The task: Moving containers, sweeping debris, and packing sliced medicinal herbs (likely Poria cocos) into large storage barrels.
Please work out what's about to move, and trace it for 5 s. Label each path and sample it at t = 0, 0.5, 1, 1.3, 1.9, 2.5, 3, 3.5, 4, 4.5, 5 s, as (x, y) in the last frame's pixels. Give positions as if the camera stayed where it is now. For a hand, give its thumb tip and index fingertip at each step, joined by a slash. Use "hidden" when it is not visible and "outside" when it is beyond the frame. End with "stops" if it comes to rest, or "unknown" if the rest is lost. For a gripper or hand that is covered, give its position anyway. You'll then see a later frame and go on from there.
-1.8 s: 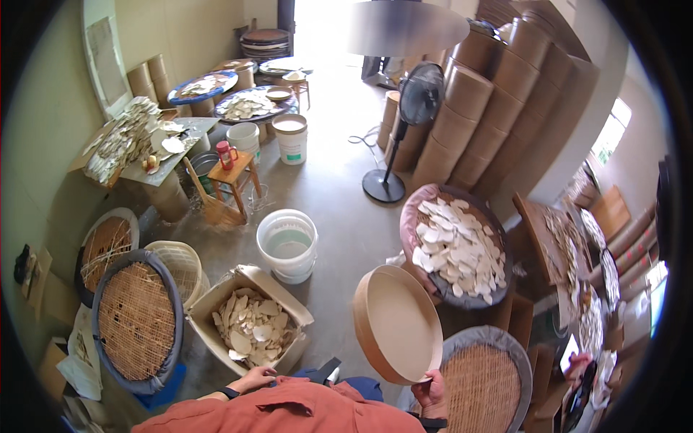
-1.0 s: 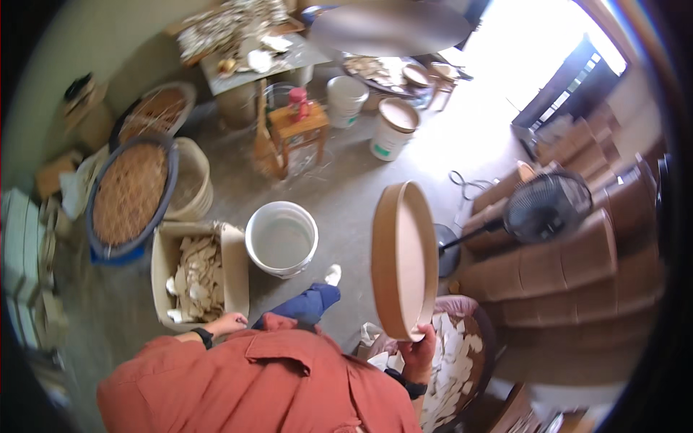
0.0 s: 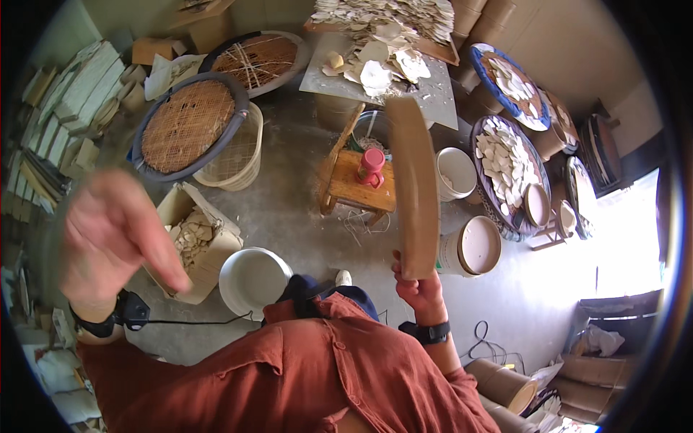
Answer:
round cardboard barrel lid: (415, 186) (265, 66) (218, 11) outside outside (308, 21) (291, 14) (284, 17) (295, 22) stops
left hand: (81, 274)/(153, 193) (215, 22)/(222, 27) (188, 3)/(192, 7) outside outside (292, 19)/(293, 22) (270, 13)/(272, 15) (263, 17)/(263, 19) (274, 22)/(274, 24) (273, 15)/(272, 17) (271, 15)/(270, 19)
right hand: (417, 257)/(400, 254) (319, 117)/(310, 116) (258, 30)/(247, 38) (313, 24)/(303, 23) (353, 16)/(349, 17) (335, 6)/(333, 9) outside (323, 10)/(322, 9) (314, 10)/(315, 10) (329, 21)/(328, 19) (323, 15)/(323, 13)

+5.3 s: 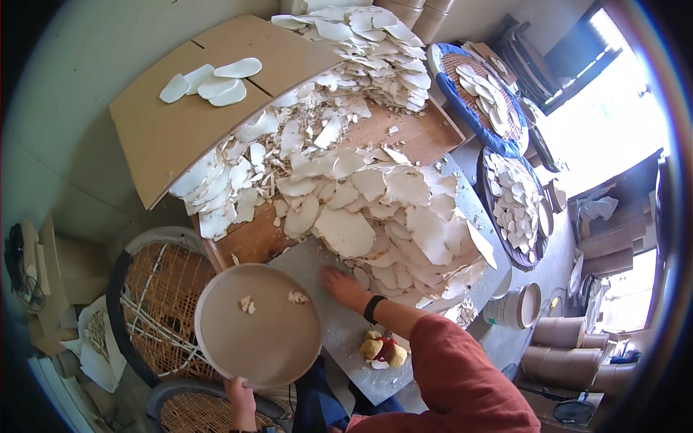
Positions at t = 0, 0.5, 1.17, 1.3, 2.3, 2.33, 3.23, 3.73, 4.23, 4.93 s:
round cardboard barrel lid: (259, 326) (251, 334) (246, 316) (251, 310) (267, 267) stops
medium white herb slice: (301, 216) (301, 216) (326, 256) (337, 272) (351, 316) stops
large white herb slice: (344, 232) (344, 232) (371, 236) (378, 246) (362, 276) stops
left hand: (244, 379)/(232, 361) (247, 389)/(234, 374) (244, 372)/(236, 360) (247, 364)/(239, 352) (259, 314)/(250, 307) (259, 314)/(250, 307) (267, 323)/(271, 325) (337, 285)/(323, 250) (314, 245)/(309, 230) (310, 189)/(297, 190)
right hand: (332, 286)/(323, 273) (294, 231)/(298, 230) (334, 259)/(335, 267) (346, 275)/(353, 288) (295, 198)/(281, 184) (295, 197)/(280, 184) (396, 230)/(392, 222) (432, 308)/(426, 302) (432, 351)/(426, 348) (428, 372)/(424, 370)

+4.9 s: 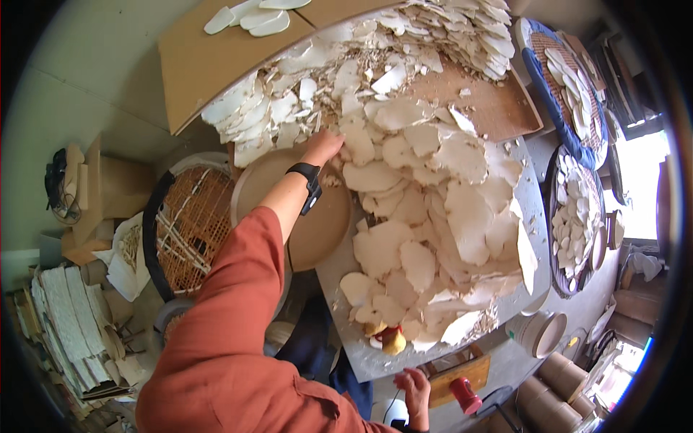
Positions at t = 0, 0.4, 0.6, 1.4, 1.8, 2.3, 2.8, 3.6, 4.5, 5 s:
left hand: (351, 139)/(338, 138) (362, 125)/(358, 124) (372, 129)/(359, 123) (347, 157)/(336, 143) (348, 152)/(341, 137) (353, 123)/(351, 121) (320, 187)/(319, 190) (337, 148)/(334, 141) (387, 128)/(388, 124) (407, 164)/(418, 154)

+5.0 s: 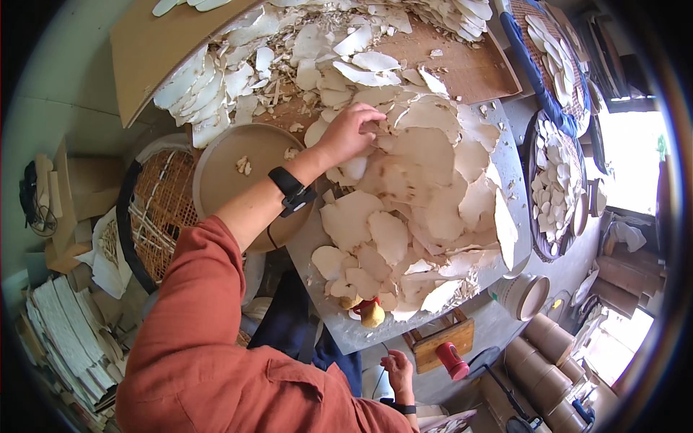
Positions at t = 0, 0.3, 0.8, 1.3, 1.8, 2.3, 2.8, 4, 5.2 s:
left hand: (369, 132)/(381, 120) (376, 123)/(379, 119) (270, 156)/(272, 155) (321, 196)/(319, 173) (307, 171)/(307, 160) (398, 211)/(406, 183) (439, 175)/(429, 138) (392, 114)/(393, 105) (308, 109)/(315, 93)

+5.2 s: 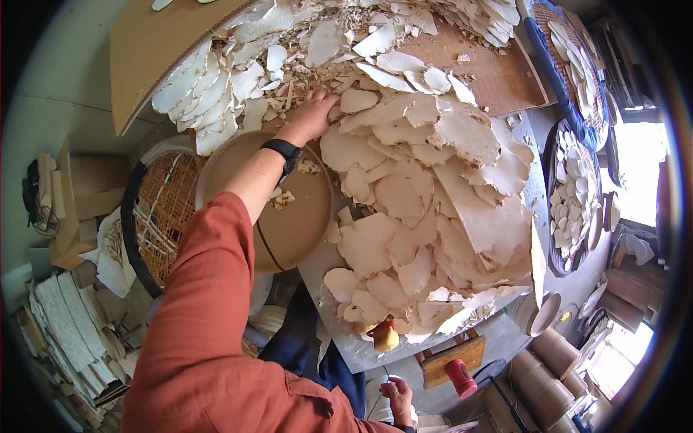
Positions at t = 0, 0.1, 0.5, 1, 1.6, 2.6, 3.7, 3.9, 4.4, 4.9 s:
left hand: (327, 117)/(335, 99) (317, 116)/(327, 101) (314, 109)/(316, 106) (318, 121)/(313, 114) (331, 94)/(337, 91) (345, 83)/(355, 81) (287, 143)/(291, 142) (299, 134)/(302, 133) (310, 105)/(308, 98) (262, 189)/(271, 177)

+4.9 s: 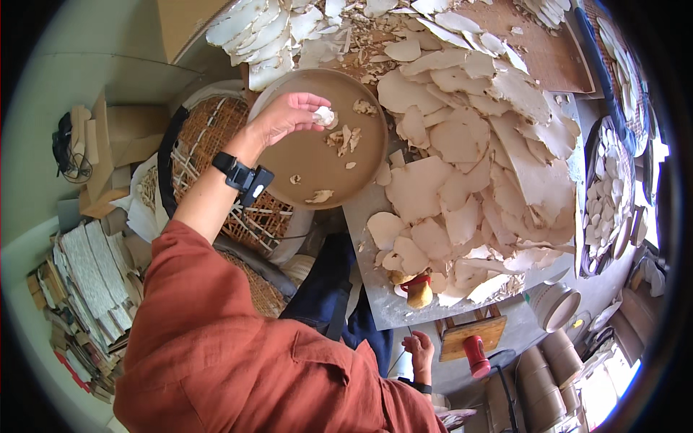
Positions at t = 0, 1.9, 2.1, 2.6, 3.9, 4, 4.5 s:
small white herb chunk: (323, 116) (411, 379) (413, 399) (424, 426) hidden hidden hidden
left hand: (320, 115)/(329, 106) (412, 375)/(412, 374) (415, 394)/(414, 393) (428, 422)/(425, 420) (378, 335)/(383, 322) (380, 333)/(383, 321) (392, 375)/(393, 366)
right hand: (414, 337)/(412, 332) (418, 381)/(414, 376) (421, 401)/(417, 394) (433, 427)/(427, 423) (401, 391)/(400, 386) (391, 396)/(390, 392) (354, 404)/(353, 401)

